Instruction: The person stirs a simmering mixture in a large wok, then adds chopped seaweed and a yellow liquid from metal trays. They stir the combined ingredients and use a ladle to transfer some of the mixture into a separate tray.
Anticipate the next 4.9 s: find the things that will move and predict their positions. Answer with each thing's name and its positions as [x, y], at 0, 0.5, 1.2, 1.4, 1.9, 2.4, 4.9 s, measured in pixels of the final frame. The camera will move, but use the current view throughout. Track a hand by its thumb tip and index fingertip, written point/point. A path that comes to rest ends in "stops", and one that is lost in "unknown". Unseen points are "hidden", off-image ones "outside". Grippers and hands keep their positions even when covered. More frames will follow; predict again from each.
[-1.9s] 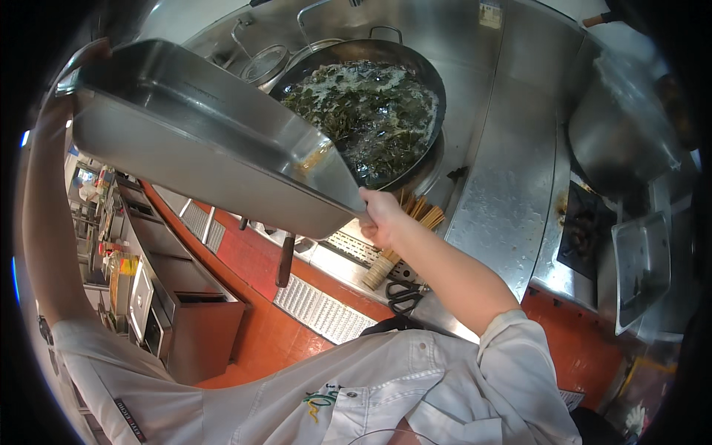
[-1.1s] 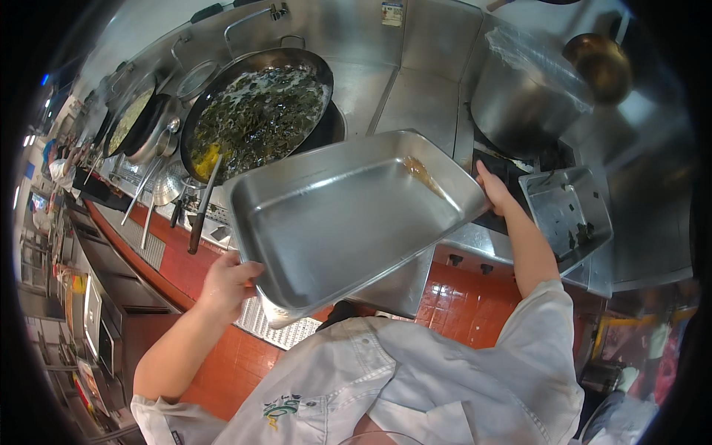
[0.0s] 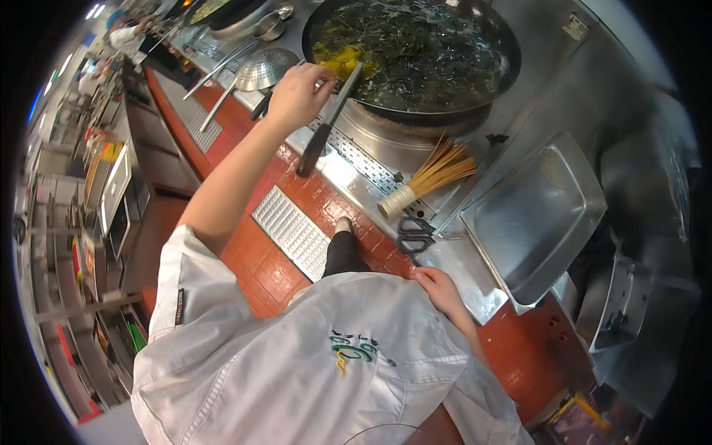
long steel ladle with wooden handle: [335, 111] [335, 111] [335, 111] [335, 111] [308, 67] [354, 0] [399, 32]
left hand: [335, 88]/[331, 81] [342, 105]/[320, 103] [352, 108]/[334, 109] [355, 110]/[335, 111] [354, 103]/[341, 105] [321, 143]/[322, 123] [268, 185]/[267, 187]
right hand: [417, 277]/[413, 275] [355, 218]/[356, 219] [354, 200]/[357, 197] [340, 202]/[336, 203] [365, 109]/[352, 102] [395, 91]/[415, 68] [428, 73]/[441, 63]

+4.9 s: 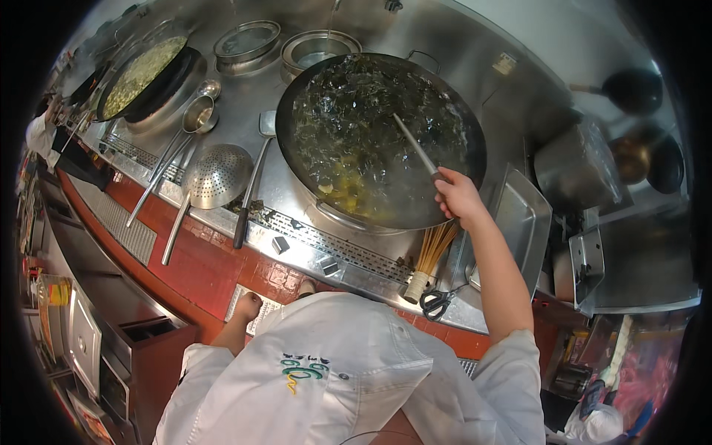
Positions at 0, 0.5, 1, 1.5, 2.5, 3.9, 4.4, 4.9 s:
long steel ladle with wooden handle: [416, 148] [472, 155] [437, 227] [460, 154] [437, 210] [365, 140] [443, 189] [435, 215]
left hand: [259, 299]/[257, 300] [265, 278]/[262, 279] [248, 320]/[245, 319] [261, 299]/[260, 299] [249, 299]/[249, 301] [250, 314]/[249, 314] [296, 342]/[293, 343] [298, 338]/[295, 339]
right hand: [437, 182]/[439, 164] [489, 211]/[494, 190] [465, 265]/[455, 248] [485, 232]/[488, 200] [465, 277]/[457, 242] [422, 200]/[415, 163] [525, 227]/[502, 207] [516, 254]/[496, 235]

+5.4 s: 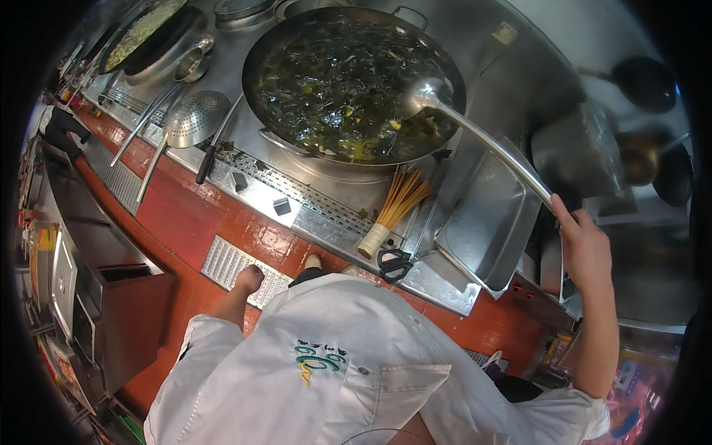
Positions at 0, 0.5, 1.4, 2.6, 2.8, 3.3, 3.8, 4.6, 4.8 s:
deep steel tray with seaweed scraps: [562, 265] [562, 265] [562, 265] [571, 271] [570, 278] [565, 285] [589, 280] [61, 191] [80, 131]
long steel ladle with wooden handle: [495, 148] [445, 158] [402, 141] [394, 151] stops
left hand: [261, 273]/[259, 274] [266, 264]/[263, 266] [261, 280]/[258, 282] [499, 283]/[496, 279] [522, 271]/[515, 269] [545, 267]/[541, 260] [571, 258]/[570, 239] [39, 198]/[36, 188] [51, 176]/[47, 165]
right hand: [569, 236]/[554, 197] [498, 226]/[490, 193] [408, 211]/[417, 188] [530, 282]/[525, 279] [517, 292]/[514, 286] [541, 329]/[538, 319] [547, 324]/[542, 309] [177, 210]/[169, 196] [298, 199]/[302, 154]

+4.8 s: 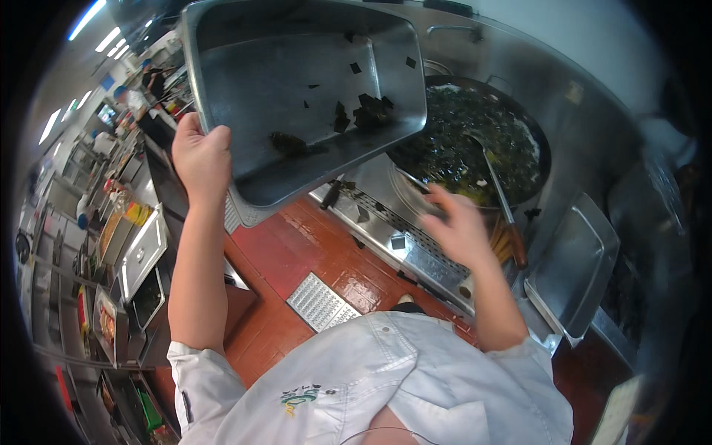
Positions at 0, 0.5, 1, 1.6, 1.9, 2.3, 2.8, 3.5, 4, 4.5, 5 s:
deep steel tray with seaweed scraps: [303, 98] [308, 78] [307, 53] [305, 57] [302, 60] [305, 63] [306, 68] [311, 65] [303, 63] [310, 51] [299, 50]
long steel ladle with wooden handle: [498, 195] [509, 178] [484, 146] [313, 81] [311, 111] [319, 113] [338, 138] [391, 122] [411, 110] [422, 89] [411, 103]
left hand: [220, 130]/[218, 121] [221, 120]/[220, 114] [245, 98]/[243, 92] [242, 106]/[237, 99] [239, 112]/[236, 101] [239, 110]/[235, 101] [240, 114]/[237, 105] [240, 109]/[238, 100] [235, 107]/[235, 99] [247, 102]/[245, 96] [251, 111]/[252, 103]
right hand: [429, 220]/[435, 186] [530, 249]/[537, 228] [501, 235]/[509, 205] [370, 138]/[364, 106] [371, 161]/[361, 134] [379, 170]/[368, 145] [424, 187]/[397, 155] [462, 172]/[438, 140] [463, 145]/[443, 123] [470, 138]/[459, 110] [436, 148]/[440, 127]

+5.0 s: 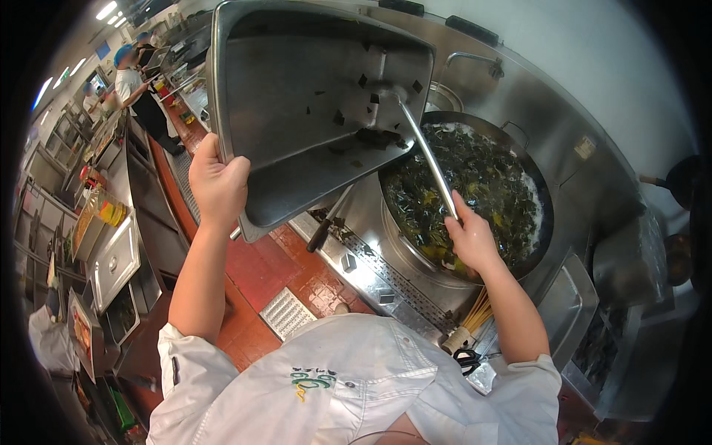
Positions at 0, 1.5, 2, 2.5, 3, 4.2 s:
deep steel tray with seaweed scraps: [317, 111] [303, 126] [310, 123] [323, 124] [315, 130] [308, 133]
long steel ladle with wooden handle: [427, 156] [337, 221] [429, 187] [481, 193] [448, 202] [473, 196]
left hand: [237, 160]/[238, 151] [225, 156]/[223, 149] [228, 155]/[228, 143] [230, 162]/[230, 156] [235, 171]/[233, 169] [244, 182]/[245, 167]
right hand: [447, 219]/[454, 192] [431, 300]/[419, 257] [478, 260]/[476, 222] [524, 260]/[519, 224] [503, 274]/[497, 237] [521, 277]/[515, 241]

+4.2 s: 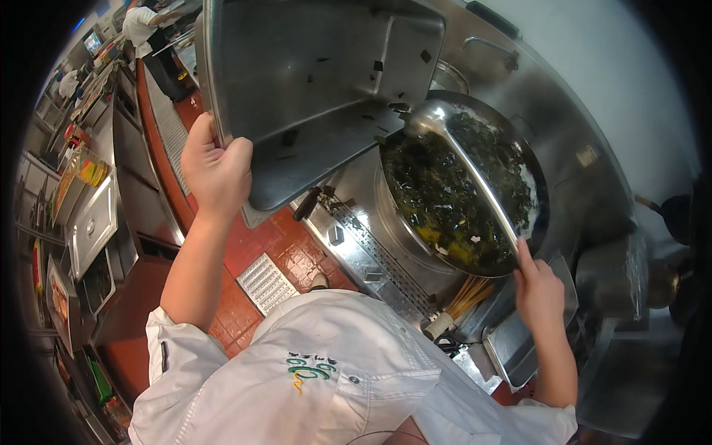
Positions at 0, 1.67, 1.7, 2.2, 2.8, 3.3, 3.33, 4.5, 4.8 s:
long steel ladle with wooden handle: [481, 184] [425, 132] [420, 130] [429, 128] [487, 157] [417, 151] [414, 149] [498, 162] [455, 110]
left hand: [236, 140]/[240, 123] [252, 144]/[251, 136] [253, 145]/[252, 137] [256, 146]/[253, 143] [252, 144]/[250, 138] [258, 151]/[257, 148] [259, 152]/[257, 148] [256, 142]/[255, 136] [259, 143]/[257, 137]
right hand: [517, 274]/[517, 237] [437, 186]/[440, 165] [428, 182]/[431, 163] [473, 200]/[464, 164] [530, 234]/[524, 201] [432, 208]/[441, 179] [428, 209]/[438, 179] [528, 250]/[530, 214] [502, 190]/[491, 156]

